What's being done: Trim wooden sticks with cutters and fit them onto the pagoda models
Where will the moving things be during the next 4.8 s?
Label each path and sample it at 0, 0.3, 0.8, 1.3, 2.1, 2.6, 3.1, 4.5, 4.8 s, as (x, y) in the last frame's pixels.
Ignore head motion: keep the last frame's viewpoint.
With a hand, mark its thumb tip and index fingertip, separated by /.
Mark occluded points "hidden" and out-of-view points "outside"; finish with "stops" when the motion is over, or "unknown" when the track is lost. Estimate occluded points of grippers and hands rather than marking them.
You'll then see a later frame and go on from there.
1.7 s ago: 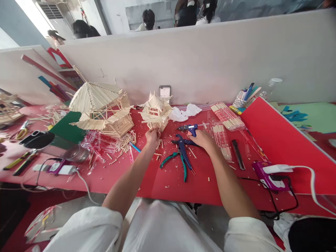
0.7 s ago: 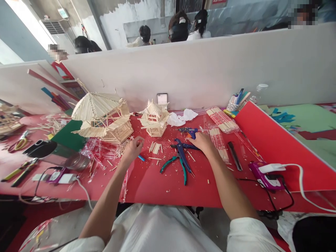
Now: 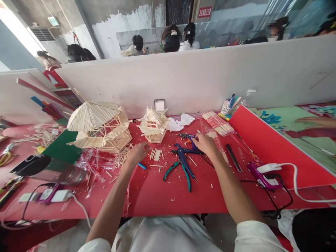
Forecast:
blue-handled cutters: (182, 153) (182, 153) (181, 153) (176, 144) (167, 149) stops
left hand: (148, 149)/(149, 149) (151, 151)/(151, 152) (154, 146)/(154, 146) (156, 149)/(155, 148) (162, 152)/(161, 153) (163, 152)/(161, 152) (163, 152)/(162, 152) (161, 151)/(159, 149) (157, 145)/(154, 146)
right hand: (193, 139)/(195, 140) (190, 137)/(192, 139) (178, 160)/(184, 150) (177, 149)/(176, 142) (170, 152)/(169, 155) (167, 152)/(166, 153) (167, 153)/(164, 151) (170, 149)/(172, 154) (169, 150)/(172, 156)

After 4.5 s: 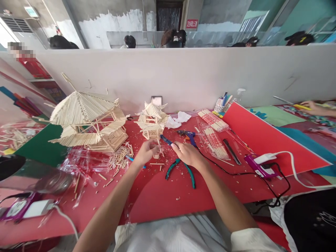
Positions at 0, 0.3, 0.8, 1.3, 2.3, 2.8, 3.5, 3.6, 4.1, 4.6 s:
blue-handled cutters: (169, 141) (167, 143) (167, 143) (167, 143) (167, 143) (167, 145) (180, 136) (181, 137) (181, 144) (181, 144)
short wooden stick: (158, 144) (155, 141) (155, 140) (156, 142) (156, 141) (156, 143) (152, 141) (151, 141) (152, 140) (149, 137)
left hand: (163, 146)/(159, 146) (159, 140)/(155, 142) (159, 140)/(156, 141) (160, 141)/(157, 142) (160, 141)/(158, 142) (160, 142)/(158, 144) (157, 141)/(153, 142) (157, 141)/(154, 142) (155, 140)/(155, 140) (150, 138)/(152, 136)
right hand: (172, 145)/(173, 151) (171, 146)/(174, 152) (171, 146)/(173, 153) (171, 146)/(173, 152) (172, 147)/(174, 152) (171, 148)/(174, 154) (181, 140)/(186, 140) (181, 141)/(187, 138) (167, 148)/(164, 140) (156, 150)/(150, 134)

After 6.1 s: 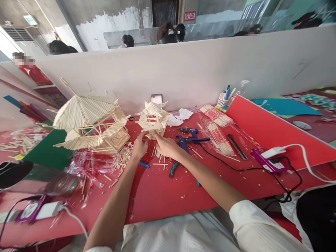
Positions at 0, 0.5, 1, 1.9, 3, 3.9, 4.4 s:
blue-handled cutters: (183, 141) (183, 141) (183, 141) (184, 142) (170, 141) stops
short wooden stick: (150, 133) (150, 133) (153, 138) (158, 141) stops
left hand: (148, 140)/(150, 132) (148, 137)/(148, 133) (155, 139)/(154, 139) (159, 142)/(157, 142) stops
right hand: (158, 145)/(154, 129) (158, 145)/(153, 129) (162, 150)/(156, 134) (182, 150)/(190, 137) (176, 144)/(173, 147) stops

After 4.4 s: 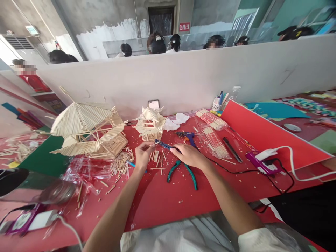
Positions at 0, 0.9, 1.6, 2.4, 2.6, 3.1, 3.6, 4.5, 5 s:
blue-handled cutters: (166, 145) (166, 145) (166, 145) (166, 145) (165, 145) (165, 145) (166, 146) (163, 148) (145, 149)
short wooden stick: (154, 143) (154, 144) (154, 143) (154, 144) (154, 144) (154, 144) (154, 144) (151, 146) (137, 149)
left hand: (155, 145)/(154, 145) (155, 145)/(154, 145) (155, 145)/(153, 145) (155, 145)/(154, 145) (155, 145)/(153, 145) (155, 145)/(153, 145) (154, 145)/(153, 145) (152, 149)/(152, 147) (137, 153)/(138, 153)
right hand: (171, 149)/(171, 152) (171, 149)/(170, 151) (172, 148)/(170, 152) (170, 148)/(170, 151) (170, 148)/(170, 151) (170, 148)/(170, 151) (170, 149)/(171, 152) (166, 153)/(170, 155) (148, 152)/(159, 156)

